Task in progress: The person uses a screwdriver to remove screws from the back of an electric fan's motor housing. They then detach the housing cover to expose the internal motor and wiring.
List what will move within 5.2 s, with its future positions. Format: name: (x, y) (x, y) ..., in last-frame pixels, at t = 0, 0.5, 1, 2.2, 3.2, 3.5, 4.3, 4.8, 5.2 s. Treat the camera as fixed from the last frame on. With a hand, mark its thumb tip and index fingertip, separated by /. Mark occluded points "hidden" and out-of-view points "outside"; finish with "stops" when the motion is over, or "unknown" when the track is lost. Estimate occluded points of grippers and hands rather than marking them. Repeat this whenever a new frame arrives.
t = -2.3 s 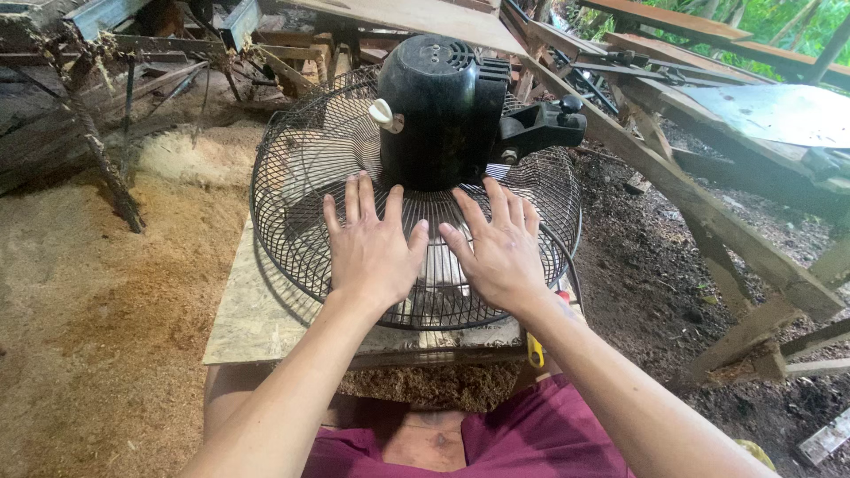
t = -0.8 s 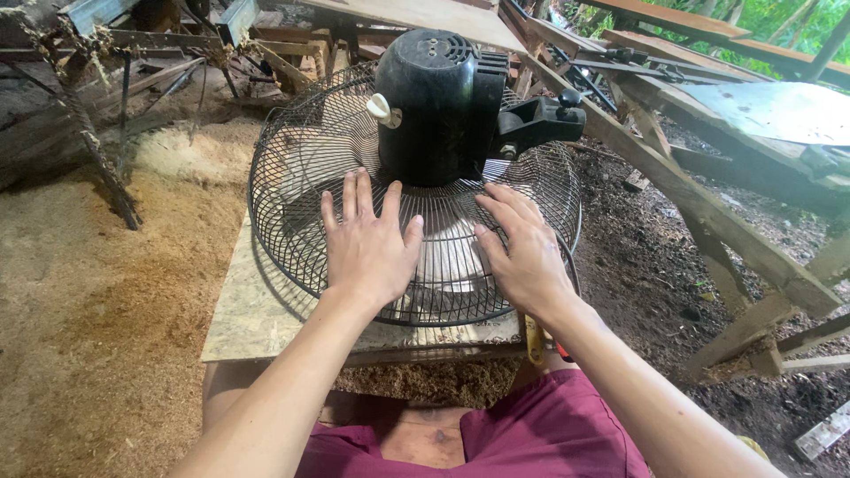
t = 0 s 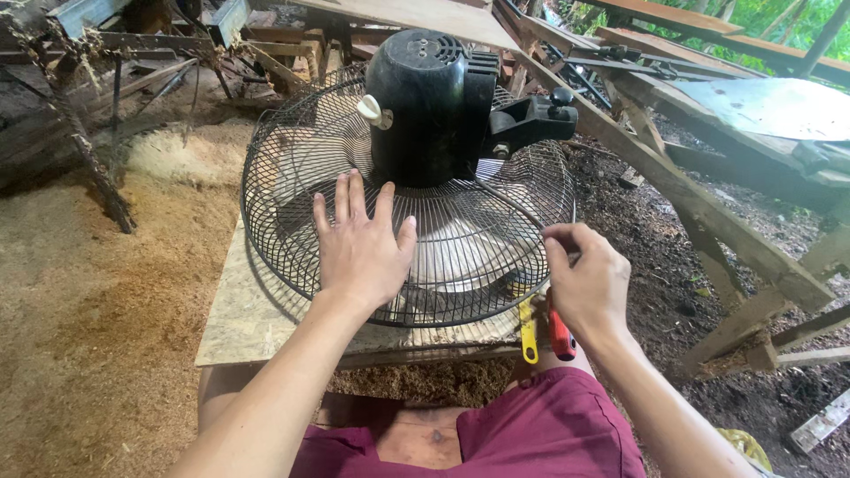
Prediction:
red-handled screwdriver: (559, 327) (559, 333) (555, 296) (549, 233) (540, 254) (543, 254) (526, 157) (533, 116) (545, 110)
left hand: (410, 217)/(383, 182) (410, 216)/(383, 180) (409, 217)/(384, 182) (277, 175)/(237, 156) (267, 178)/(262, 205) (268, 179)/(260, 209) (335, 178)/(260, 153) (412, 159)/(368, 108) (441, 105)/(378, 24)
right hand: (551, 240)/(549, 231) (557, 280)/(565, 276) (553, 300)/(566, 284) (531, 224)/(562, 219) (512, 248)/(558, 239) (519, 251)/(558, 244) (519, 181)/(528, 172) (539, 148)/(551, 131) (546, 141)/(551, 124)

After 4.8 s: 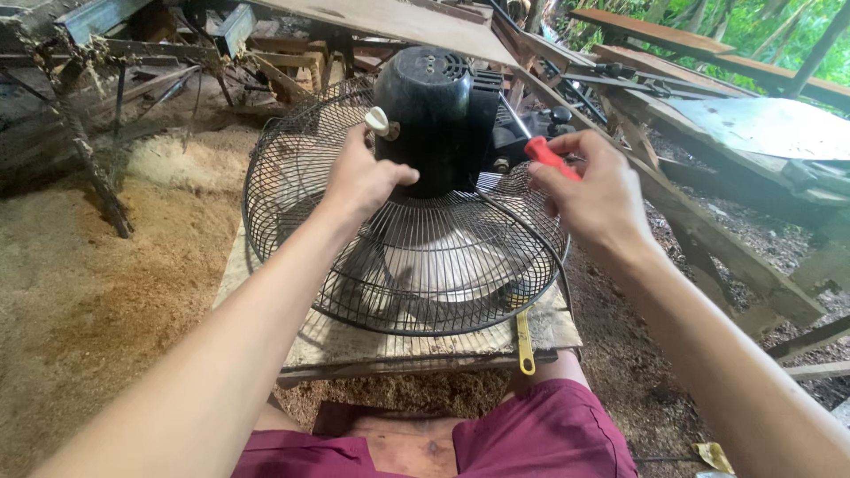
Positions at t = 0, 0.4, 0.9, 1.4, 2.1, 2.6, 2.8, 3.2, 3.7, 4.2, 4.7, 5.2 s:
black electric fan with wire cage: (414, 194) (416, 198) (415, 197) (415, 197) (412, 203) (414, 201) (415, 202) (413, 201) (416, 173) (416, 164) (420, 169) (390, 127)
red-handled screwdriver: (535, 146) (542, 144) (540, 146) (537, 148) (573, 179) (557, 160) (554, 162) (556, 167) (563, 167) (573, 176) (575, 181) (566, 156)
left hand: (414, 178)/(371, 127) (442, 127)/(381, 47) (448, 139)/(396, 64) (449, 144)/(407, 68) (330, 238)/(267, 240) (336, 243)/(329, 260) (340, 255)/(270, 278) (341, 258)/(259, 267) (355, 273)/(277, 274) (333, 244)/(244, 197) (369, 108)/(419, 116) (356, 120)/(400, 103)
right hand: (538, 171)/(550, 154) (545, 165)/(550, 148) (545, 164)/(547, 144) (541, 166)/(541, 147) (584, 185)/(559, 204) (542, 139)/(531, 161) (548, 134)/(538, 156) (547, 136)/(531, 157) (573, 131)/(564, 133) (595, 139)/(573, 133) (595, 142)/(580, 143) (594, 113)/(568, 114)

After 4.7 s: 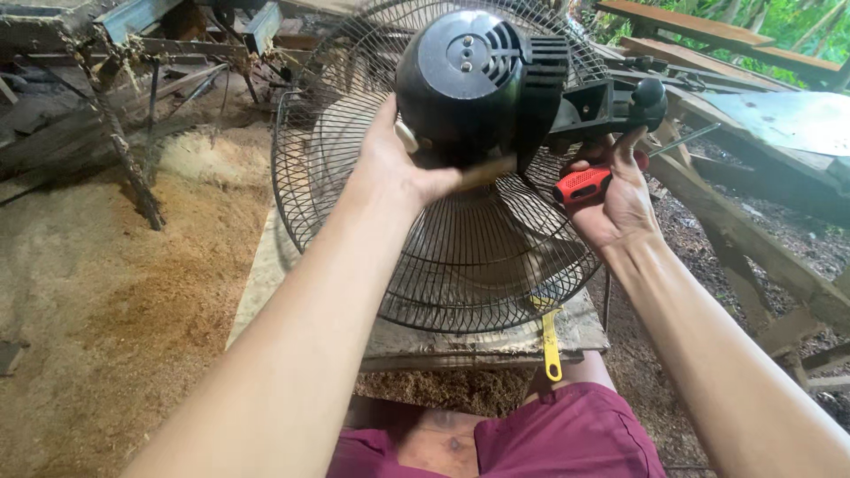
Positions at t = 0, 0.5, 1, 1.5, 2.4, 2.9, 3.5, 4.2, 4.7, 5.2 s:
black electric fan with wire cage: (445, 157) (416, 112) (431, 102) (427, 112) (377, 113) (372, 115) (370, 111) (366, 105) (368, 105) (380, 93)
red-handled screwdriver: (611, 171) (602, 144) (614, 161) (605, 162) (623, 169) (630, 155) (662, 157) (682, 176) (691, 204) (675, 79)
left hand: (396, 90)/(448, 99) (383, 103)/(429, 86) (406, 136)/(412, 97) (478, 86)/(407, 65) (468, 99)/(380, 73) (484, 97)/(383, 60) (505, 102)/(396, 59) (530, 115)/(414, 64) (544, 121)/(416, 63) (568, 128)/(454, 45)
right hand: (635, 129)/(617, 131) (636, 98)/(606, 99) (672, 114)/(606, 117) (654, 107)/(608, 117) (619, 179)/(603, 154) (637, 167)/(640, 147) (686, 156)/(668, 131) (707, 166)/(690, 155) (704, 211)/(677, 190) (721, 5)/(647, 40)

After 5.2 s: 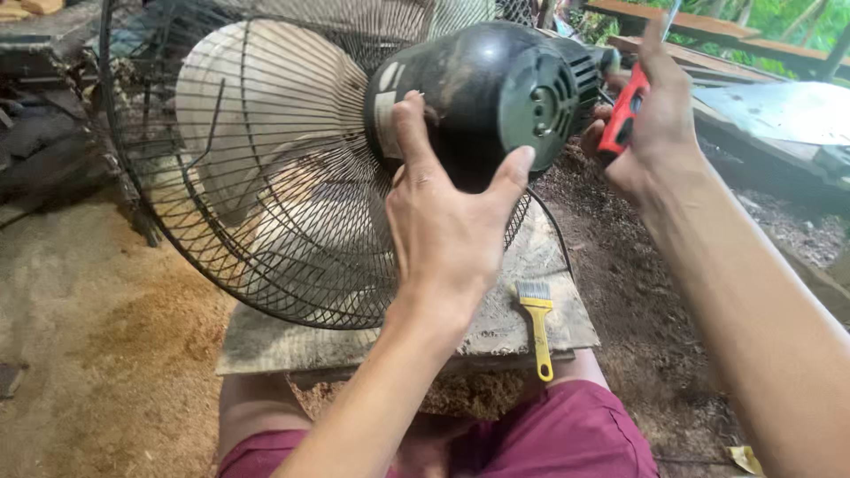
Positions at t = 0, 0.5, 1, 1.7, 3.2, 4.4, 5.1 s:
black electric fan with wire cage: (352, 119) (363, 118) (394, 186) (377, 197) (348, 65) (372, 68) (369, 81)
red-handled screwdriver: (636, 88) (555, 124) (499, 148) (467, 135) (494, 32) outside outside
left hand: (522, 143)/(411, 73) (513, 144)/(415, 83) (412, 99)/(359, 70) (388, 93)/(322, 69) (365, 61)/(299, 60) (350, 34)/(367, 14) (353, 47)/(364, 28)
right hand: (669, 17)/(607, 52) (545, 112)/(519, 109) (483, 106)/(486, 111) (455, 95)/(455, 108) (506, 36)/(501, 45) outside outside

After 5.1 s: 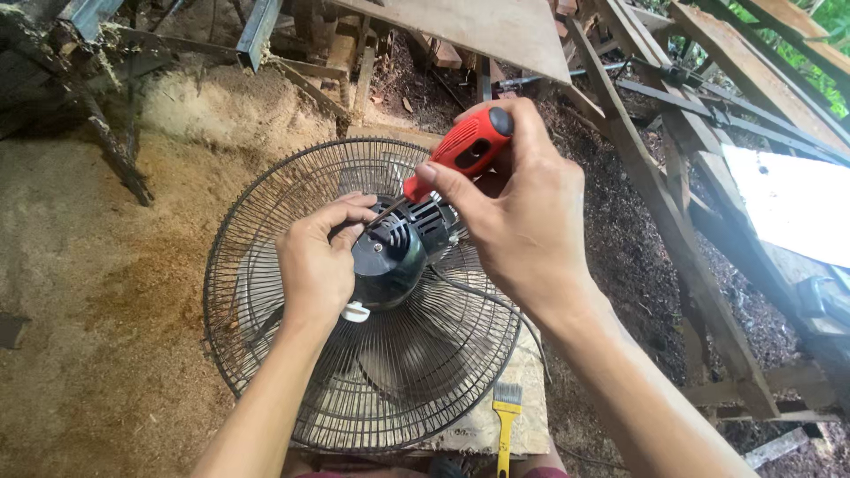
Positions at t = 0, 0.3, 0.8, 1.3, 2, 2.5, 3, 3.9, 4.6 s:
black electric fan with wire cage: (368, 285) (370, 283) (367, 277) (372, 271) (367, 268) (369, 266) (366, 270) (365, 287) (366, 287)
red-handled screwdriver: (436, 173) (418, 157) (385, 135) (403, 124) (365, 110) (355, 127) (377, 143) (393, 146) (466, 196)
left hand: (358, 230)/(373, 215) (371, 233)/(372, 219) (365, 222)/(366, 212) (370, 222)/(364, 214) (368, 210)/(368, 200) (352, 203)/(364, 207) (401, 266)/(365, 184) (240, 260)/(171, 276) (264, 280)/(195, 301)
right hand: (431, 160)/(472, 133) (407, 161)/(432, 120) (330, 143)/(369, 83) (395, 94)/(402, 50) (352, 119)/(352, 78) (322, 100)/(328, 125) (364, 81)/(369, 95) (356, 125)/(419, 121) (462, 186)/(487, 185)

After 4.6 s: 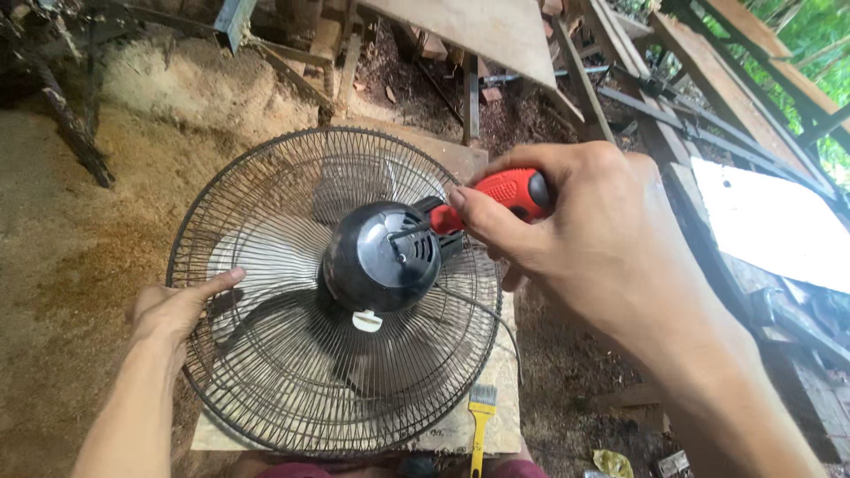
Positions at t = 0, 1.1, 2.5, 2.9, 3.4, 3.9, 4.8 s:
red-handled screwdriver: (467, 210) (461, 183) (454, 182) (452, 184) (447, 192) (446, 191) (480, 198)
left hand: (241, 278)/(164, 298) (250, 256)/(206, 290) (246, 265)/(205, 292) (246, 266)/(200, 288) (242, 269)/(194, 286) (243, 273)/(161, 281) (239, 271)/(208, 294)
right hand: (466, 202)/(488, 198) (452, 193)/(462, 178) (495, 174)/(470, 118) (497, 177)/(476, 128) (446, 193)/(463, 132) (440, 195)/(456, 117) (477, 194)/(529, 118)

